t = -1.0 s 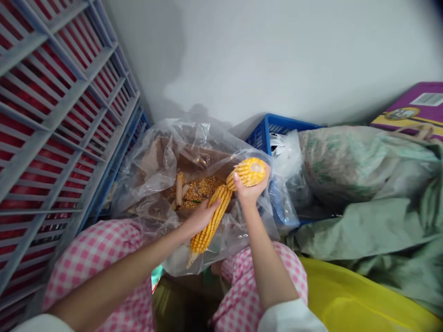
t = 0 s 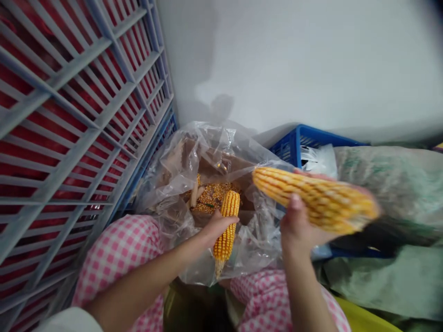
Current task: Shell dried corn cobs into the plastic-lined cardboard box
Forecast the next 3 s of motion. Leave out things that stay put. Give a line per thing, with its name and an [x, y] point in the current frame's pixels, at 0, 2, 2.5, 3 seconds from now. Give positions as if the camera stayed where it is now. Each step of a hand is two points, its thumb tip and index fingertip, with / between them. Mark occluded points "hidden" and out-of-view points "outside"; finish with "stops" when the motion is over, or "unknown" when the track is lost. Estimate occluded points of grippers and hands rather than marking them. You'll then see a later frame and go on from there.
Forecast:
dried yellow corn cob: [226, 229] [226, 245] [227, 229] [228, 224]
dried yellow corn cob: [315, 198] [245, 190] [262, 186] [276, 181]
right hand: [262, 193]/[294, 182] [239, 187]/[254, 182] [256, 185]/[272, 181] [268, 180]/[286, 176]

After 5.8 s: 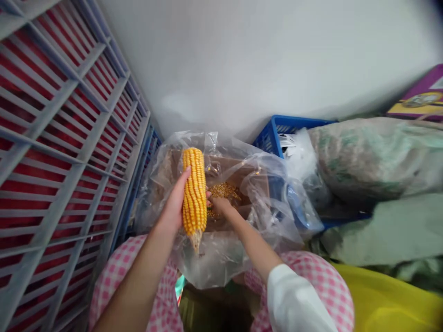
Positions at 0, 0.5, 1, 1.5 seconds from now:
dried yellow corn cob: [195, 196] [201, 205] [218, 205] [229, 205]
left hand: [191, 171]/[204, 178] [193, 173]/[209, 181] [220, 182]/[226, 186] [241, 188]/[234, 182]

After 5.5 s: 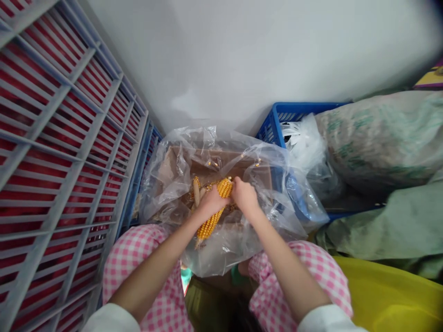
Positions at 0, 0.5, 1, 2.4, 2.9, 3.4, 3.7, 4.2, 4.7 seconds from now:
dried yellow corn cob: [214, 210] [207, 205] [213, 199] [213, 201] [215, 196] [216, 196] [216, 196] [216, 195] [214, 201]
left hand: [231, 196]/[222, 192] [225, 193]/[215, 183] [223, 193]/[214, 182] [224, 191]/[214, 182] [226, 187]/[217, 176] [226, 185]/[217, 177] [227, 185]/[218, 177] [226, 187]/[219, 177] [225, 190]/[214, 185]
right hand: [235, 184]/[236, 185] [241, 183]/[241, 186] [234, 186]/[236, 188] [229, 185]/[229, 187] [238, 179]/[238, 184] [237, 179]/[238, 185] [235, 179]/[236, 187] [236, 179]/[236, 186] [226, 190]/[227, 192]

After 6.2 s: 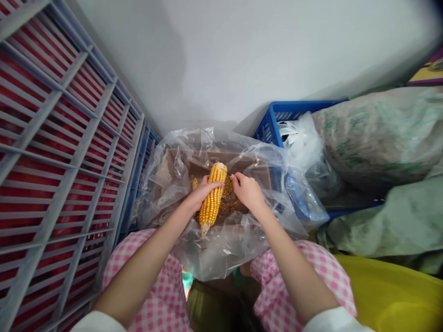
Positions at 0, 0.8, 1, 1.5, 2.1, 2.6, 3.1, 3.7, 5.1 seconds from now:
small green-handled screwdriver: [233, 177] [232, 175] [232, 174] [236, 179] [238, 181] [239, 181] [237, 183] [224, 182] [226, 179]
right hand: [234, 178]/[235, 183] [230, 181]/[231, 185] [234, 176]/[235, 181] [235, 179]/[236, 186] [237, 181]/[239, 189] [239, 182]/[240, 189] [239, 184]/[241, 189] [224, 187]/[224, 191] [228, 180]/[228, 184]

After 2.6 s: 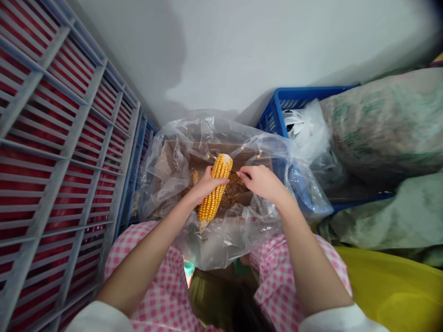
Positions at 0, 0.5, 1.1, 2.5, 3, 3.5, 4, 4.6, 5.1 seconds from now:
small green-handled screwdriver: [240, 173] [238, 176] [224, 174] [226, 171] [224, 176] [224, 171] [226, 172] [227, 175] [237, 164]
left hand: [228, 180]/[220, 171] [228, 181]/[220, 172] [223, 178]/[211, 175] [224, 175]/[214, 168] [221, 178]/[210, 174] [222, 175]/[211, 173] [223, 177]/[213, 173] [225, 181]/[215, 176] [228, 183]/[218, 175]
right hand: [241, 174]/[242, 181] [240, 176]/[242, 181] [225, 179]/[224, 184] [229, 173]/[229, 177] [225, 177]/[221, 180] [225, 172]/[222, 177] [229, 177]/[230, 179] [228, 175]/[225, 180] [230, 166]/[231, 167]

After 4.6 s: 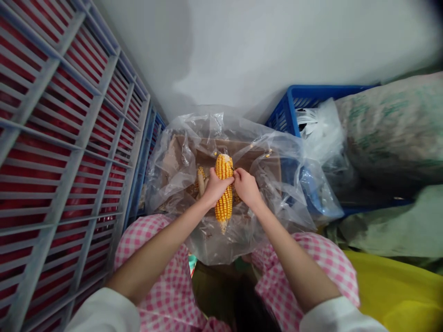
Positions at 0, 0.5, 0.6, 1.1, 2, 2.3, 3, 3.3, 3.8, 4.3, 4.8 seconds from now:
small green-handled screwdriver: [235, 172] [247, 161] [244, 162] [251, 160] [249, 153] [249, 150] [257, 148] [260, 147] [243, 166] [246, 170] [245, 173]
left hand: [234, 178]/[223, 173] [237, 180]/[226, 171] [240, 182]/[230, 172] [242, 184]/[233, 175] [241, 179]/[234, 173] [245, 181]/[238, 173] [246, 182]/[240, 172] [243, 177]/[234, 171] [234, 175]/[222, 164] [230, 178]/[221, 164] [229, 183]/[224, 169]
right hand: [237, 172]/[233, 177] [240, 163]/[240, 164] [238, 161]/[240, 163] [247, 156]/[245, 160] [243, 158]/[240, 159] [252, 151]/[242, 159] unknown

